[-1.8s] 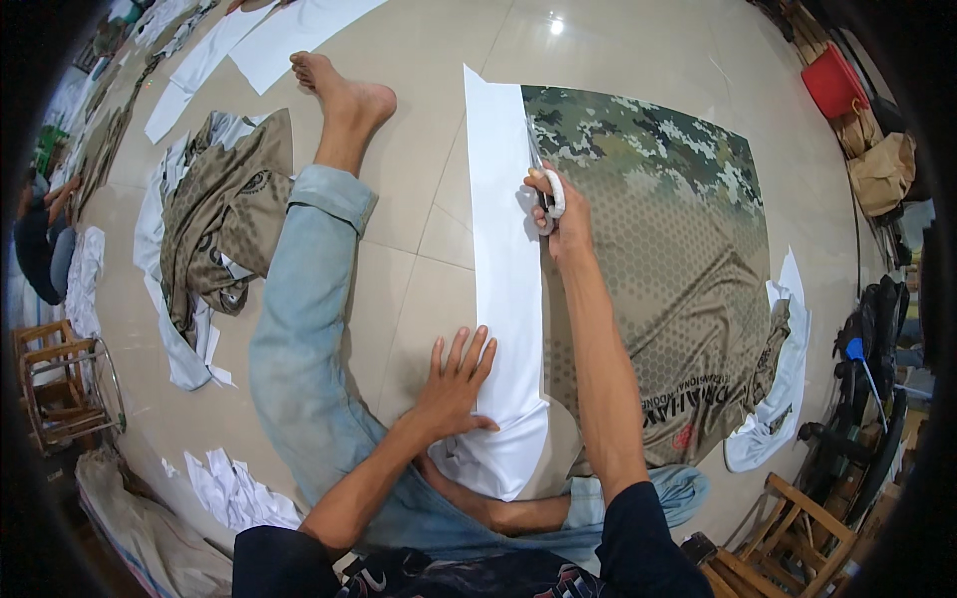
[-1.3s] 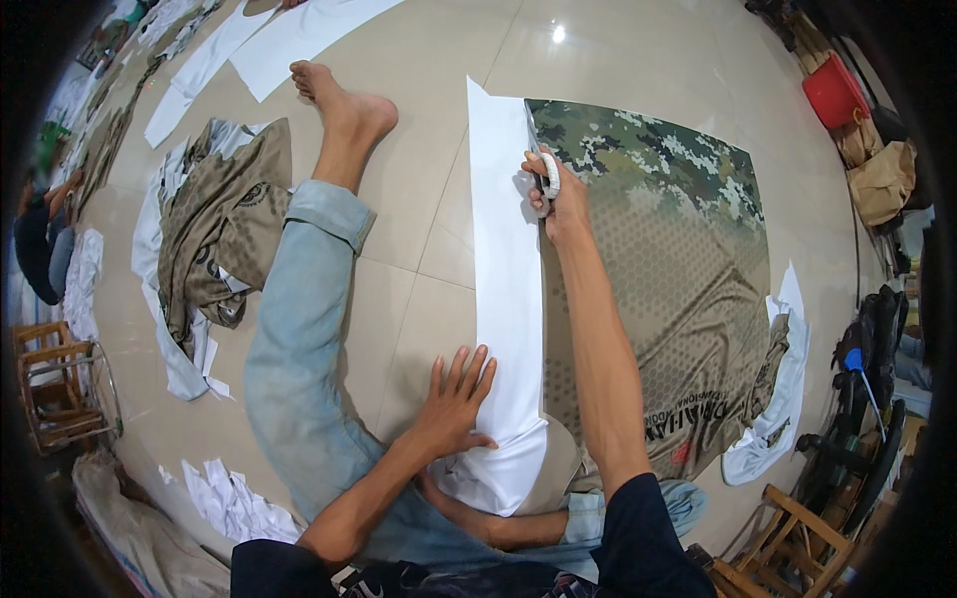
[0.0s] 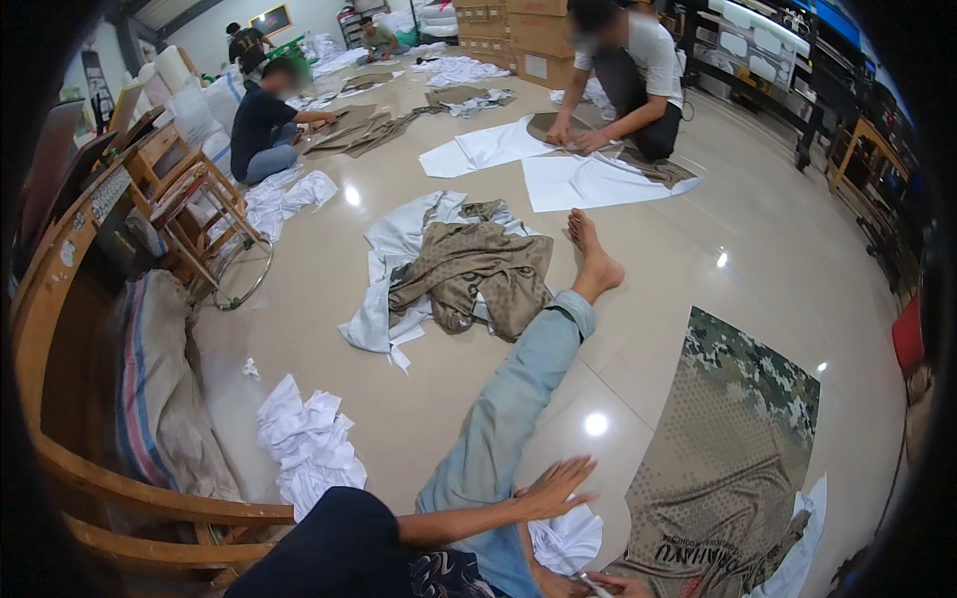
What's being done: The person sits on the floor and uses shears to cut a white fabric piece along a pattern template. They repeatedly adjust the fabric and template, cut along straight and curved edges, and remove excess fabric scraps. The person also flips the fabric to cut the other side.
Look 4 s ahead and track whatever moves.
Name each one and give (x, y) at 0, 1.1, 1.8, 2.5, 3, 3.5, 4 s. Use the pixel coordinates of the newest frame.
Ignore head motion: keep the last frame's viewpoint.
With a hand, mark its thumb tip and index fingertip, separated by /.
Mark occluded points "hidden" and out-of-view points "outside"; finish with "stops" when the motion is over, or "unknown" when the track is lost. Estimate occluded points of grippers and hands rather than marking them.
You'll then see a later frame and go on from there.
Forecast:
white-handled shears: (595, 586) (660, 149) (745, 534) (650, 400) (682, 471) outside (750, 574)
camouflage shirt panel with lettering: (725, 456) (595, 203) (558, 276) stops
white fabric strip: (565, 538) (558, 552) (374, 413) (354, 456) stops
white-edged camouflage shirt panel with round logo: (797, 541) (797, 541) (797, 541) (709, 483) (661, 446) (729, 454) (733, 465)
left hand: (588, 504)/(592, 468) (550, 560)/(562, 553) (369, 394)/(364, 373) (580, 472)/(587, 432) (573, 444)/(557, 417) (750, 391)/(758, 355) (683, 554)/(697, 538)
right hand: (597, 569)/(585, 573) (645, 139)/(665, 120) (725, 547)/(747, 542) (638, 419)/(655, 403) (666, 491)/(690, 470) outside (740, 572)/(754, 567)

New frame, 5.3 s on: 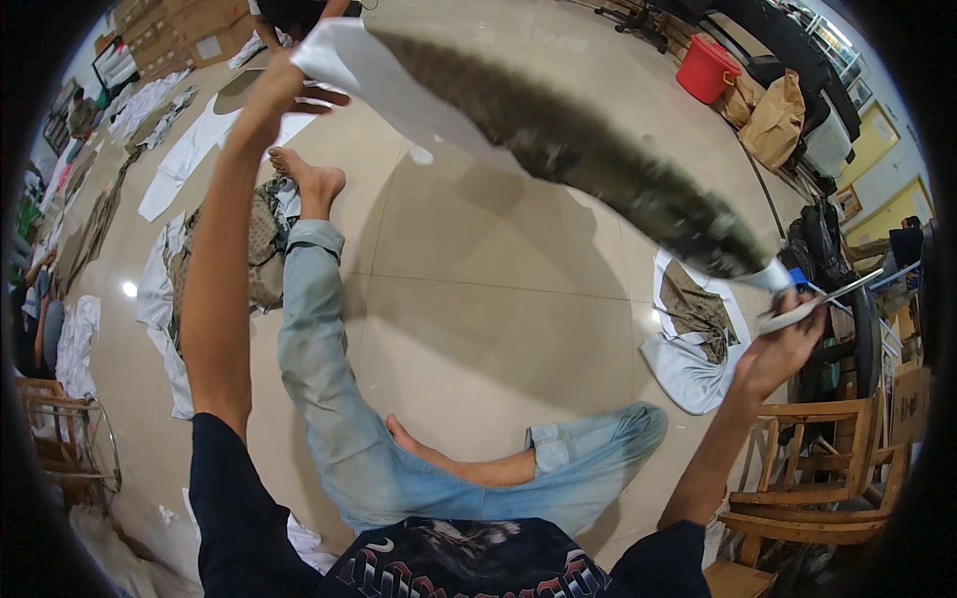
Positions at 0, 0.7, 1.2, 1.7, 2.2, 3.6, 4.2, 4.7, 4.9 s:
white-handled shears: (810, 305) (655, 356) (673, 356) (678, 375) (698, 380) (618, 257) (619, 235) (626, 272) (525, 386)
white-edged camouflage shirt panel with round logo: (538, 135) (548, 252) (551, 244) (549, 269) (543, 291) (535, 243) (527, 242) stops
left hand: (322, 48)/(341, 55) (431, 295)/(405, 281) (442, 287)/(438, 296) (438, 381)/(433, 365) (413, 402)/(405, 377) (442, 305)/(427, 276) (458, 283)/(431, 240) (458, 290)/(434, 249) (451, 321)/(436, 280)
right hand: (791, 297)/(812, 292) (637, 357)/(659, 355) (660, 355)/(678, 352) (666, 380)/(685, 369) (683, 388)/(700, 379) (613, 280)/(622, 257) (623, 252)/(626, 230) (613, 284)/(633, 263) (535, 396)/(532, 375)

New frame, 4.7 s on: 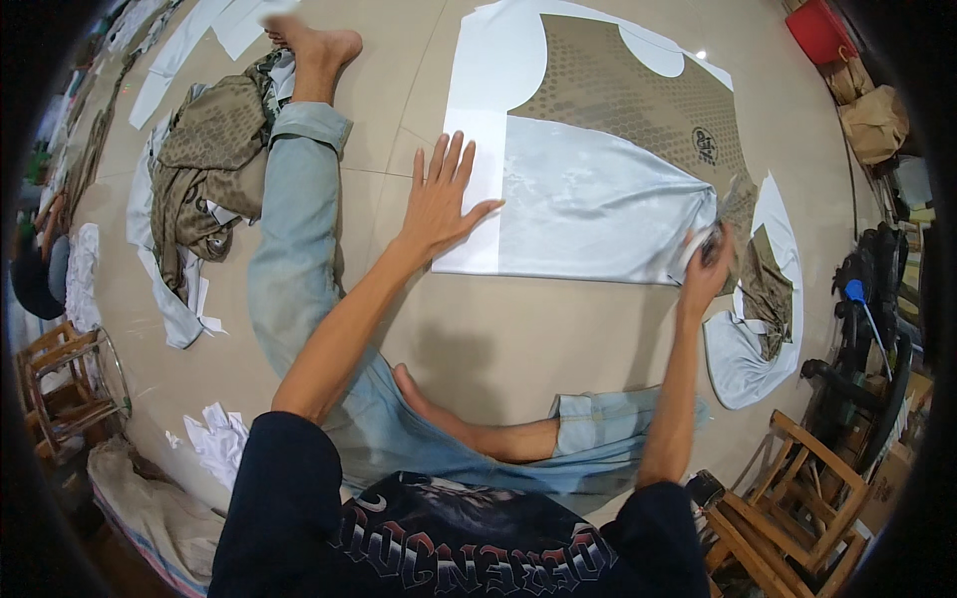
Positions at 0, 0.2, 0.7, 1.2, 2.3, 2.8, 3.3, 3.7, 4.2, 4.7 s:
white-handled shears: (715, 232) (564, 351) (505, 325) (498, 322) (501, 291) (501, 271) (502, 253) (506, 224) (509, 195) (513, 168)
left hand: (498, 204)/(471, 145) (483, 244)/(469, 187) (473, 235)/(467, 190) (472, 234)/(468, 188) (466, 230)/(464, 186) unknown
right hand: (696, 241)/(726, 223) (574, 373)/(574, 334) (497, 336)/(509, 304) (484, 332)/(503, 301) (490, 300)/(504, 273) (486, 281)/(501, 255) (484, 256)/(501, 234) (492, 228)/(504, 209) (503, 206)/(509, 183) (505, 176)/(513, 156)

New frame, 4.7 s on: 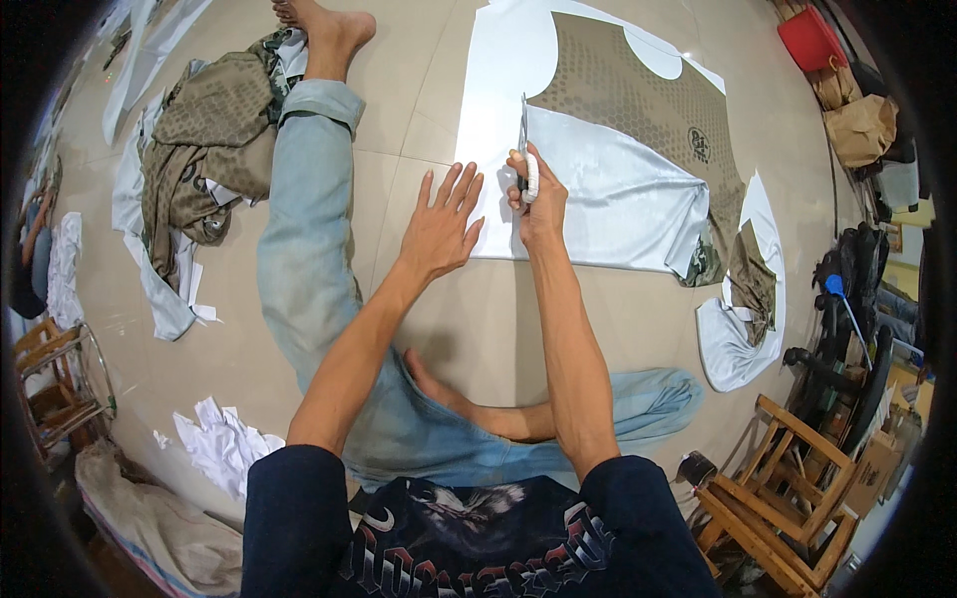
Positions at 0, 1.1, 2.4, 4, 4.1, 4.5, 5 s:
white-handled shears: (526, 157) (559, 348) (553, 287) (591, 219) (591, 217) (592, 198) (588, 179)
white-edged camouflage shirt panel with round logo: (613, 135) (634, 185) stops
right hand: (520, 163)/(525, 146) (561, 359)/(566, 330) (546, 292)/(556, 270) (593, 236)/(589, 211) (593, 232)/(589, 208) (594, 214)/(589, 191) (590, 188)/(583, 170)

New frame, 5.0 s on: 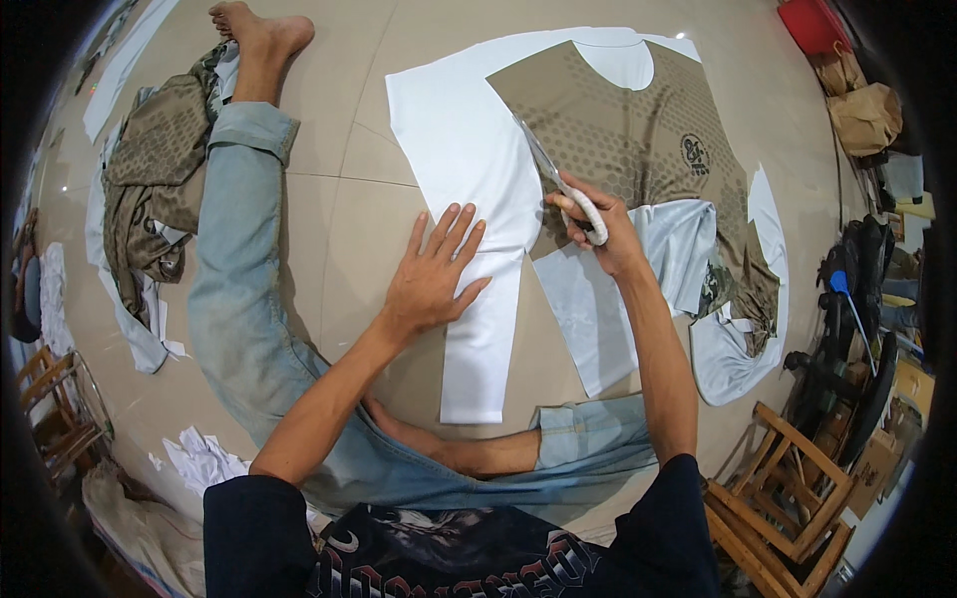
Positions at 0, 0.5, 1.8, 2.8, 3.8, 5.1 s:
white-handled shears: (564, 187) (551, 152) (656, 312) (675, 162) (519, 361) (516, 341)
white-edged camouflage shirt panel with round logo: (616, 179) (616, 179) (641, 211) (592, 130) (593, 178) (593, 178)
right hand: (565, 199)/(560, 175) (558, 168)/(550, 143) (642, 330)/(663, 306) (666, 181)/(689, 155) (517, 385)/(521, 348) (512, 359)/(515, 324)

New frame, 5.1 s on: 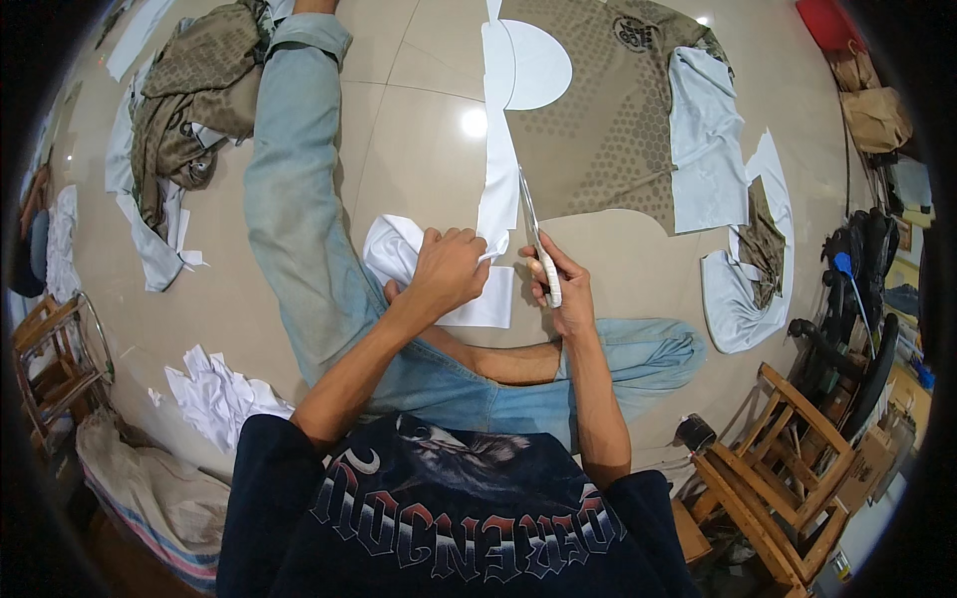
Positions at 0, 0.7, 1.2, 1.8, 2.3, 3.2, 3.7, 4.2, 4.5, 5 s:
white-handled shears: (540, 247) (539, 204) (535, 185) (561, 225) (719, 201) (694, 63) (633, 184) (543, 266) (539, 244) (539, 245)
white-edged camouflage shirt panel with round logo: (613, 112) (613, 112) (613, 112) (613, 112) (613, 107) (534, 115) (565, 69) stops
left hand: (485, 264)/(477, 258) (484, 267)/(479, 261) (485, 267)/(480, 261) (427, 218)/(419, 201) (552, 46)/(564, 11) (514, 17)/outside (460, 132)/(429, 83) (493, 192)/(478, 139) (520, 220)/(526, 175) unknown
right hand: (536, 263)/(540, 232) (533, 221)/(535, 195) (532, 199)/(531, 175) (553, 243)/(558, 212) (700, 200)/(723, 199) (689, 86)/(706, 70) (621, 207)/(646, 180) (538, 276)/(549, 252) (530, 256)/(545, 234) (530, 257)/(545, 233)

